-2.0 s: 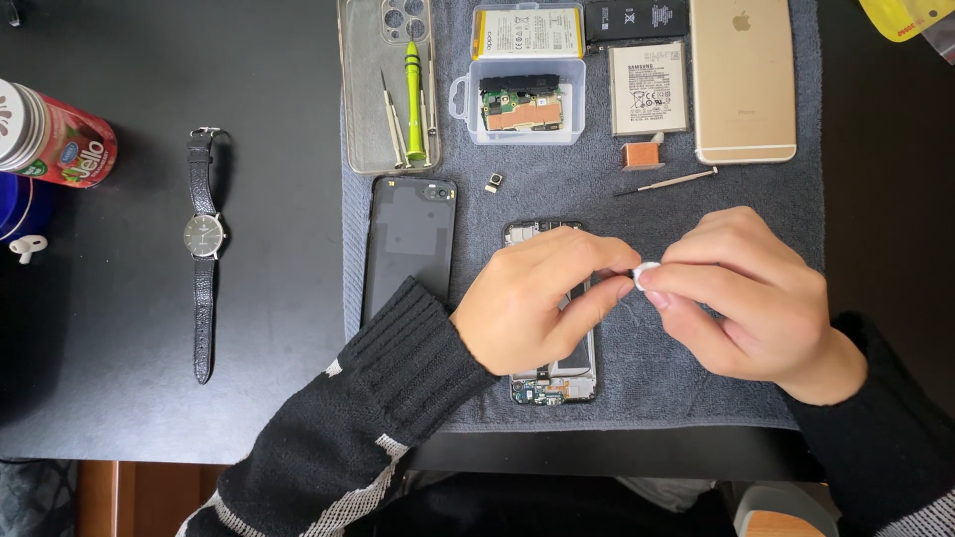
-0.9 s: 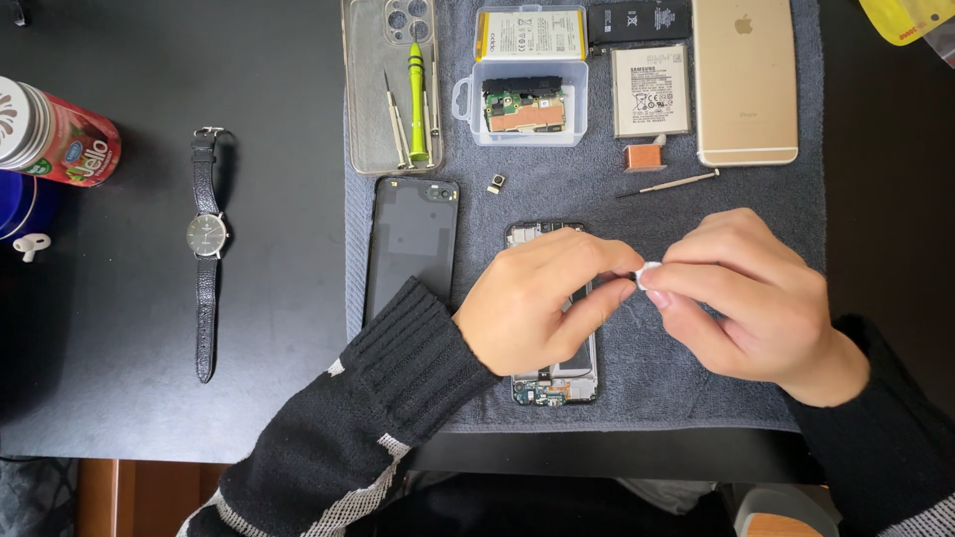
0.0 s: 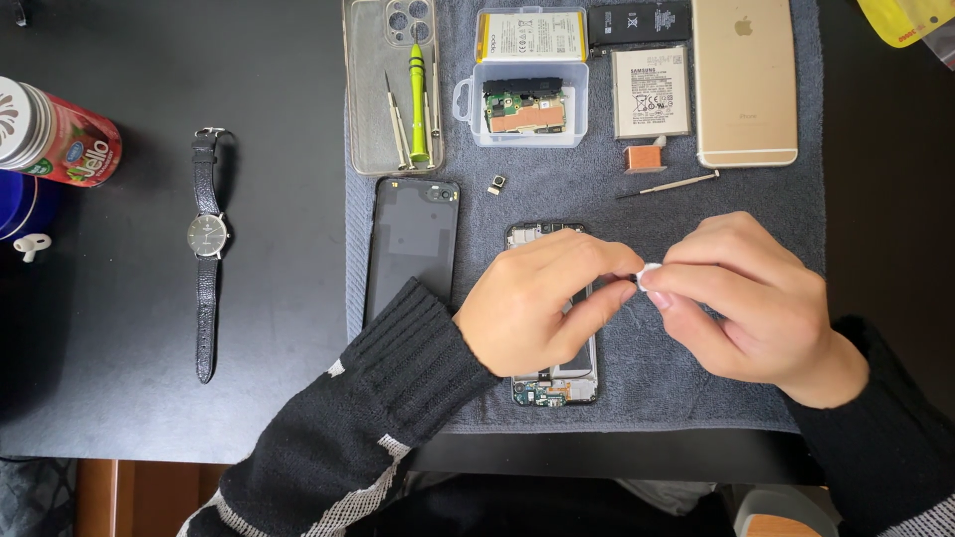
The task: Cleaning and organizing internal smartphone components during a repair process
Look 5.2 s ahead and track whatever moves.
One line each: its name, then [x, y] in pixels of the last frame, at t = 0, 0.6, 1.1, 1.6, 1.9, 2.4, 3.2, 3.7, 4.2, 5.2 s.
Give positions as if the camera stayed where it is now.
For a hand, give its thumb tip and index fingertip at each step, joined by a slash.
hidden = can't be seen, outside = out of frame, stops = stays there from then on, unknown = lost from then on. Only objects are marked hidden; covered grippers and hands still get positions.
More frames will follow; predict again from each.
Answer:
white cleaning wipe: [649, 274] [649, 274] [649, 275] [649, 275] [649, 274] [648, 273] [647, 274] [647, 272] [649, 277] [689, 291]

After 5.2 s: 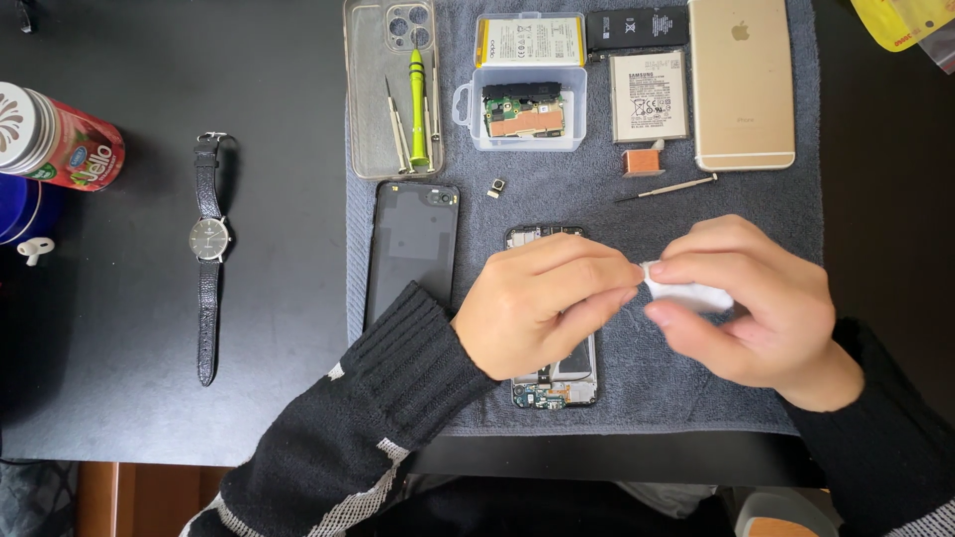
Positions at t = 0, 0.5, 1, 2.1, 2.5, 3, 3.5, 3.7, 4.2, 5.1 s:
white cleaning wipe: [686, 294] [686, 294] [679, 248] [677, 266] [659, 284] [657, 297] [662, 290] [684, 276] [670, 288] [672, 204]
tiny black phone component: hidden hidden [613, 260] [617, 267] [624, 275] [628, 279] stops
left hand: [622, 293]/[638, 280] [622, 290]/[640, 276] [602, 259]/[616, 254] [607, 269]/[618, 265] [611, 275]/[624, 271] [616, 280]/[629, 276] [624, 290]/[629, 289] [624, 288]/[628, 284] [625, 290]/[633, 288] [619, 286]/[623, 292]
right hand: [651, 302]/[658, 271] [654, 291]/[656, 281] [657, 248]/[660, 237] [644, 264]/[660, 268] [641, 274]/[641, 274] [641, 273]/[644, 285] [643, 276]/[648, 280] [663, 268]/[666, 268] [650, 280]/[651, 280] [689, 290]/[686, 290]

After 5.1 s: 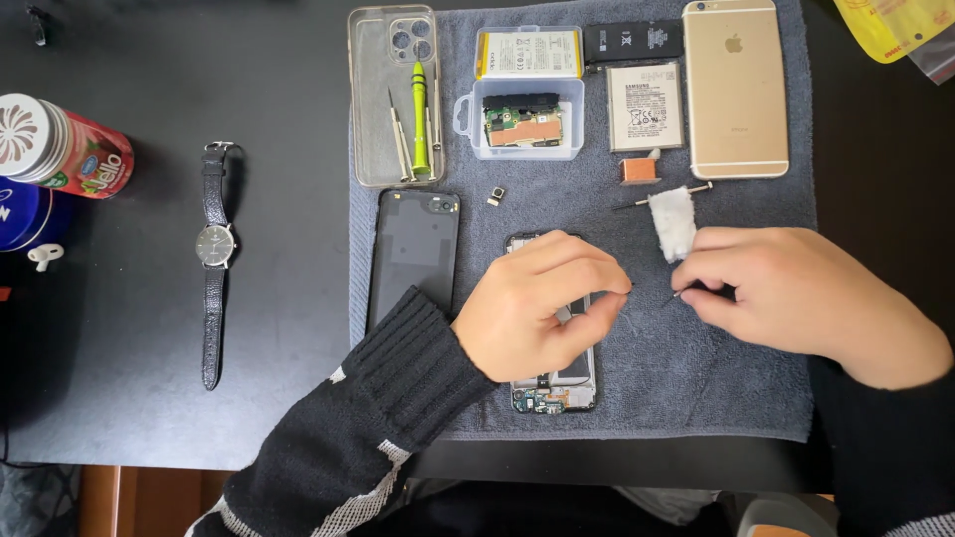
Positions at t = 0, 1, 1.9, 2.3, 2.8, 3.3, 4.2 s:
tiny black phone component: [628, 291] [620, 278] [625, 279] [626, 281] [618, 270] stops
thin silver screwdriver: [677, 294] [655, 276] [645, 278] [646, 278] [662, 273] stops
left hand: [619, 291]/[623, 297] [612, 279]/[612, 283] [618, 283]/[627, 281] [617, 286]/[627, 280] [608, 275]/[620, 271] stops
right hand: [689, 296]/[686, 295] [666, 275]/[650, 271] [657, 277]/[649, 277] [658, 277]/[650, 277] [673, 271]/[660, 272] [668, 271]/[653, 272] [666, 272]/[652, 270]

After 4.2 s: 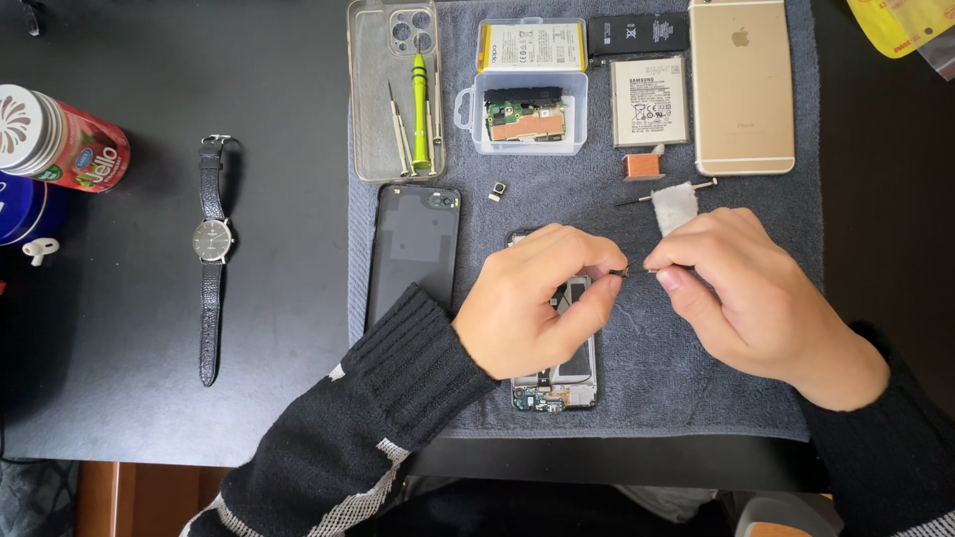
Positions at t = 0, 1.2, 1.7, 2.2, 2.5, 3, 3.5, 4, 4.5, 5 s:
tiny black phone component: [619, 273] [620, 276] [621, 276] [621, 276] [620, 276] [622, 276] [621, 278] [621, 278] [621, 277] [535, 183]
thin silver screwdriver: [657, 270] [656, 270] [657, 271] [658, 273] [658, 273] [657, 273] [658, 273] [659, 273] [659, 274] [647, 253]
left hand: [608, 278]/[622, 274] [609, 281]/[622, 277] [611, 282]/[622, 279] [610, 283]/[624, 278] [612, 282]/[625, 278] [613, 282]/[624, 278] [614, 283]/[625, 280] [613, 284]/[624, 280] [614, 282]/[624, 278] [530, 193]/[531, 180]

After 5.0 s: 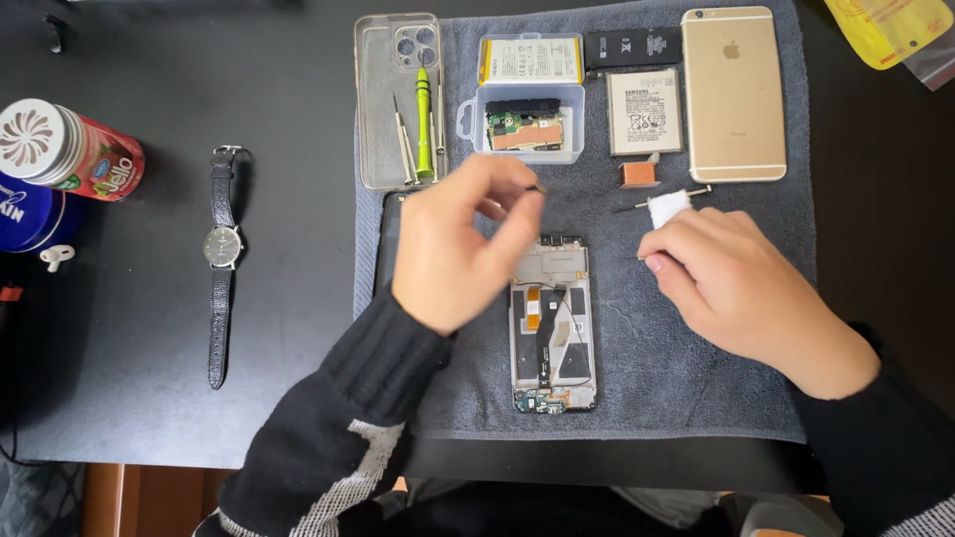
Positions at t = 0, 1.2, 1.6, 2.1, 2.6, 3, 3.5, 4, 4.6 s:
white cleaning wipe: [668, 207] [668, 207] [668, 207] [668, 207] [668, 207] [668, 207] [670, 223] stops
tiny black phone component: [536, 189] [516, 196] stops
thin silver screwdriver: [646, 258] [642, 263] [642, 265] [642, 269] [643, 274] [640, 297] [662, 304] stops
black phone back cover: [388, 251] [388, 251] [388, 251] [388, 251] [388, 251] [388, 251] hidden hidden [390, 286]
left hand: [531, 199]/[531, 187] [490, 191]/[529, 180] [487, 201]/[499, 192] [514, 206]/[511, 192] [508, 199]/[499, 207] [538, 204]/[536, 199] [454, 202]/[481, 193] [441, 158]/[432, 166] [420, 309]/[359, 287]
right hand: [657, 260]/[652, 266] [651, 269]/[650, 273] [652, 270]/[652, 276] [648, 272]/[648, 278] [654, 275]/[654, 288] [644, 284]/[674, 293] [674, 248]/[685, 245] [674, 245]/[691, 242] [671, 245]/[681, 239]

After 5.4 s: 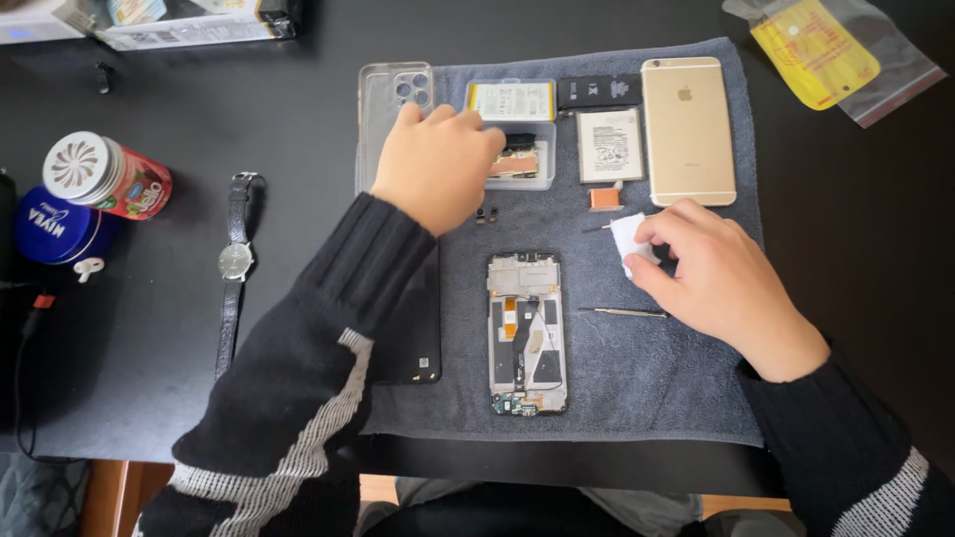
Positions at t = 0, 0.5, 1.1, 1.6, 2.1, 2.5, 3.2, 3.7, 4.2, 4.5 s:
black speaker module: [518, 140] [519, 143] [515, 142] [522, 131] [600, 239] [593, 261] [511, 217] [436, 191] [463, 212] [487, 231]
left hand: [458, 163]/[473, 167] [524, 167]/[477, 149] [522, 166]/[469, 147] [490, 130]/[479, 141] [575, 233]/[572, 245] [579, 253]/[559, 267] [480, 226]/[491, 224] [412, 198]/[422, 198] [442, 220]/[446, 221] [463, 235]/[461, 237]
right hand: [633, 262]/[645, 257] [631, 255]/[641, 246] [634, 256]/[646, 253] [631, 258]/[640, 252] [633, 245]/[632, 252] [617, 254]/[611, 264] [618, 247]/[619, 256] [539, 138]/[546, 145] [619, 208]/[608, 204] [637, 232]/[652, 209]

